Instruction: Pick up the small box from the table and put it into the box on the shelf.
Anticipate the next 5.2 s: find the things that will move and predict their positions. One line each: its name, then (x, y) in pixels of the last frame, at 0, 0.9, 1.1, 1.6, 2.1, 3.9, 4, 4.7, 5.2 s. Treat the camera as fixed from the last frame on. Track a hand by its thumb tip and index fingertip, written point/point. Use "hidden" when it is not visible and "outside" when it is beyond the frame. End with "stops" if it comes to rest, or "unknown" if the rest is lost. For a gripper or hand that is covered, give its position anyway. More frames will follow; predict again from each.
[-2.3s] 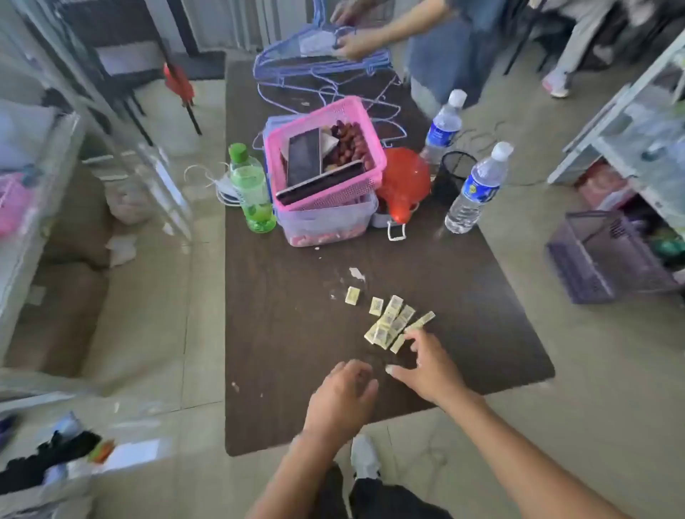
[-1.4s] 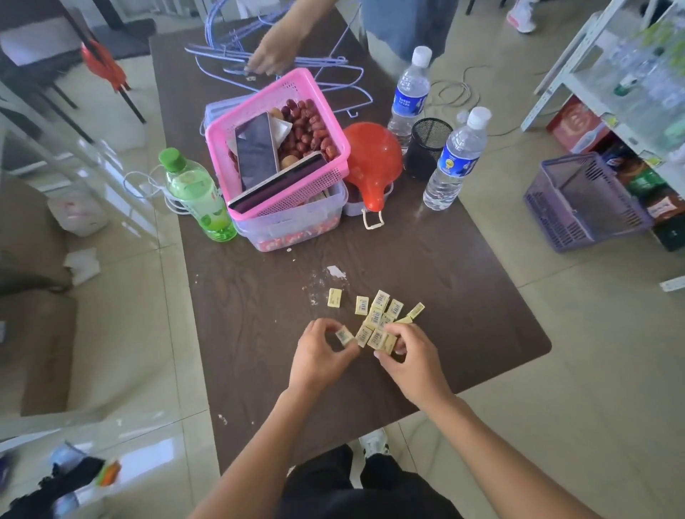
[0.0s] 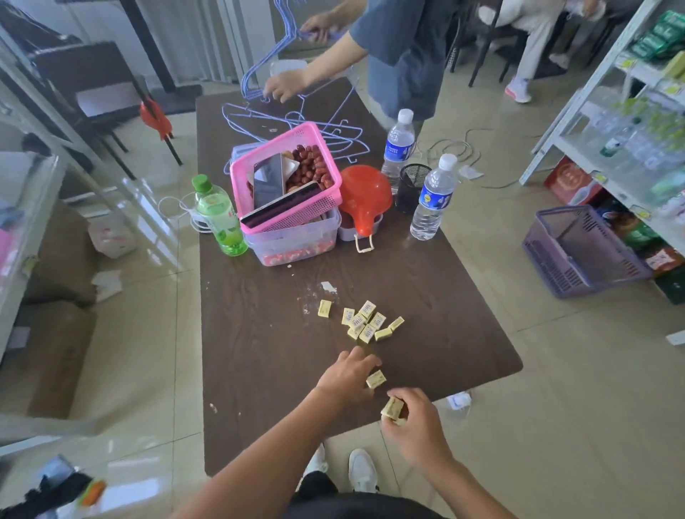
small yellow box: (376, 379) (359, 400) (278, 412) outside outside hidden hidden hidden hidden
pair of small yellow boxes: (393, 408) (395, 404) (328, 403) outside outside hidden hidden hidden hidden
small yellow box: (324, 308) (324, 308) (324, 308) (324, 308) (324, 308) (324, 308) (324, 308) (324, 308) (326, 322)
left hand: (371, 388)/(379, 359) (367, 415)/(363, 391) (288, 424)/(281, 399) outside outside unknown
right hand: (384, 420)/(383, 396) (391, 423)/(385, 400) (325, 423)/(318, 401) outside outside unknown

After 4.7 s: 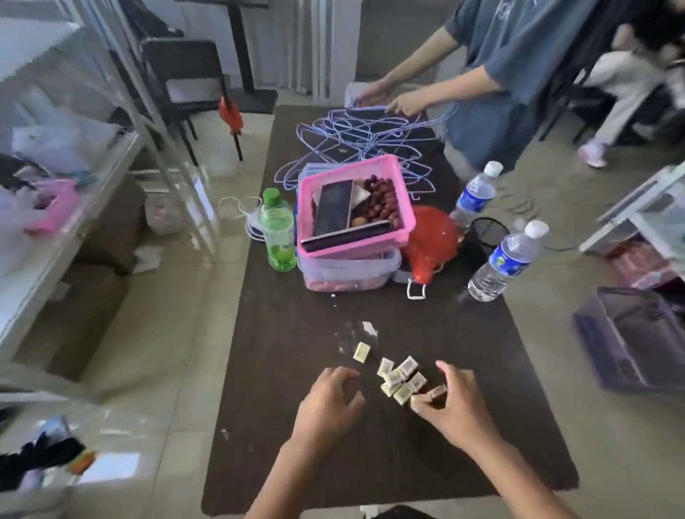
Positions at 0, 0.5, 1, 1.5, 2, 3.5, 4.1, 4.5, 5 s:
small yellow box: (362, 352) (361, 367) (385, 370) (373, 390) (302, 436) hidden hidden hidden hidden
pair of small yellow boxes: (436, 393) (447, 395) (420, 405) (429, 424) (359, 407) hidden hidden hidden hidden
left hand: (358, 394)/(360, 376) (369, 375)/(362, 353) (393, 384)/(403, 359) (386, 397)/(382, 370) (315, 448)/(301, 414) unknown
right hand: (416, 408)/(435, 367) (444, 403)/(443, 395) (423, 411)/(417, 389) (428, 436)/(422, 421) (362, 425)/(355, 410) unknown

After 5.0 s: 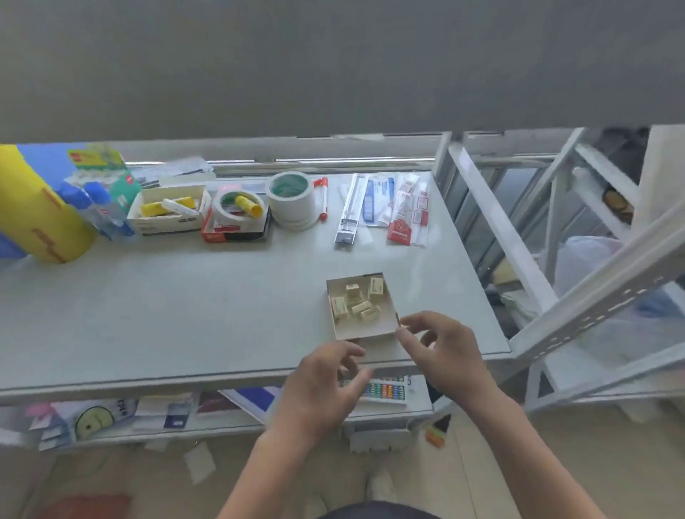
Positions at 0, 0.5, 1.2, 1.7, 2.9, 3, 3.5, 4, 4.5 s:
left hand: (374, 369)/(369, 352) (449, 473)/(449, 452) outside unknown
right hand: (398, 330)/(399, 324) (480, 501)/(479, 496) outside unknown

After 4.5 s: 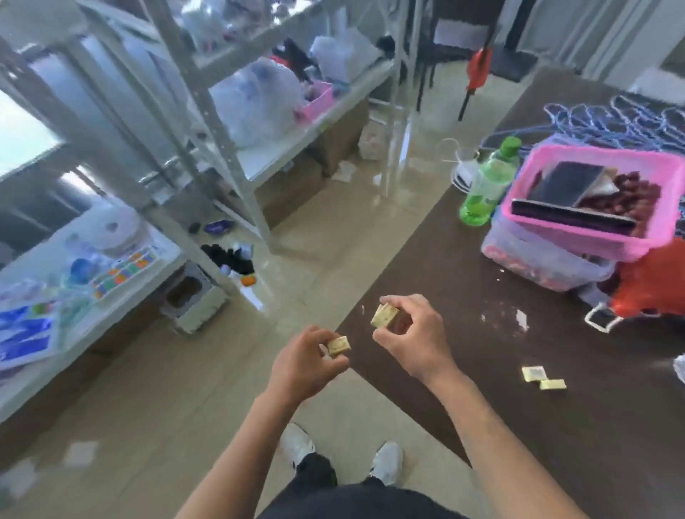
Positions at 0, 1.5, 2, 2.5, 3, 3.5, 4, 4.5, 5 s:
small yellow box: (338, 345) outside outside outside outside hidden hidden hidden hidden
pair of small yellow boxes: (384, 315) outside outside outside outside hidden hidden hidden hidden
small yellow box: (533, 373) (533, 373) (533, 373) (533, 373) (533, 373) (533, 373) (533, 373) (525, 383) (401, 322)
small yellow box: (552, 384) (552, 384) (552, 384) (552, 384) (552, 384) (552, 384) (552, 384) (535, 422) (477, 309)
left hand: (349, 357)/(344, 342) outside outside outside (20, 246)/(22, 246) (178, 313)/(185, 308) (462, 358)/(470, 352) (522, 377)/(544, 378) (411, 333)/(418, 319)
right hand: (377, 331)/(379, 303) outside outside outside (60, 199)/(54, 196) (212, 303)/(216, 301) (519, 381)/(558, 361) (521, 422)/(535, 408) (466, 327)/(482, 295)

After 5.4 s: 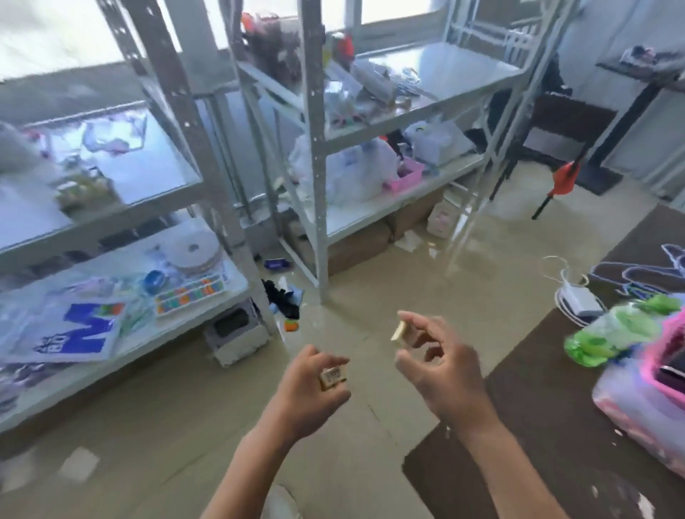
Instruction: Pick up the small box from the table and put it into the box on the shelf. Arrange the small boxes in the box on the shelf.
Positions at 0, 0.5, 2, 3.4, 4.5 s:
small yellow box: (332, 376) (109, 291) (40, 174) stops
small yellow box: (402, 333) (130, 234) (68, 167) hidden hidden
left hand: (347, 387)/(351, 361) (116, 297)/(120, 269) (72, 186)/(55, 167) (70, 192)/(56, 172) (69, 195)/(54, 173)
right hand: (399, 353)/(397, 316) (126, 257)/(121, 219) (74, 176)/(81, 154) (64, 191)/(67, 193) (76, 183)/(75, 174)

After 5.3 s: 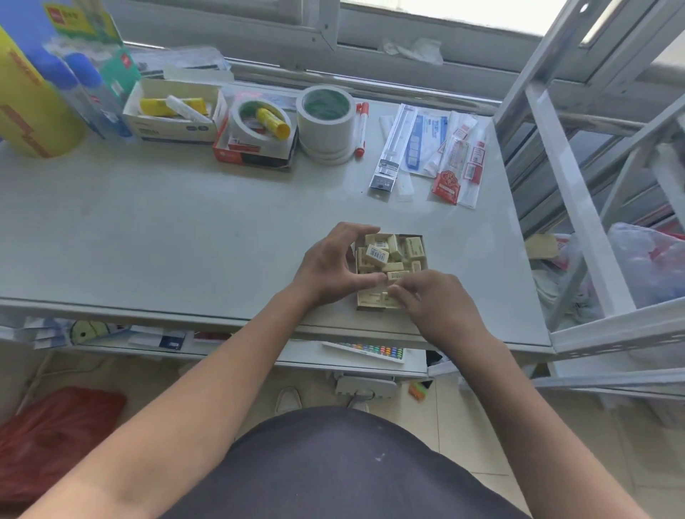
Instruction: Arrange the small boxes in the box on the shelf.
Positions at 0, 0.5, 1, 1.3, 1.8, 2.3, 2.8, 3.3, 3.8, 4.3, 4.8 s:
right hand: (392, 283)/(392, 294) (402, 279)/(405, 270) (420, 294)/(427, 286) (419, 293)/(423, 292) (419, 290)/(409, 291) (411, 298)/(410, 301) (408, 273)/(413, 277) (376, 288)/(384, 284) (373, 300)/(380, 295) (381, 310)/(372, 291) (369, 306)/(365, 284)

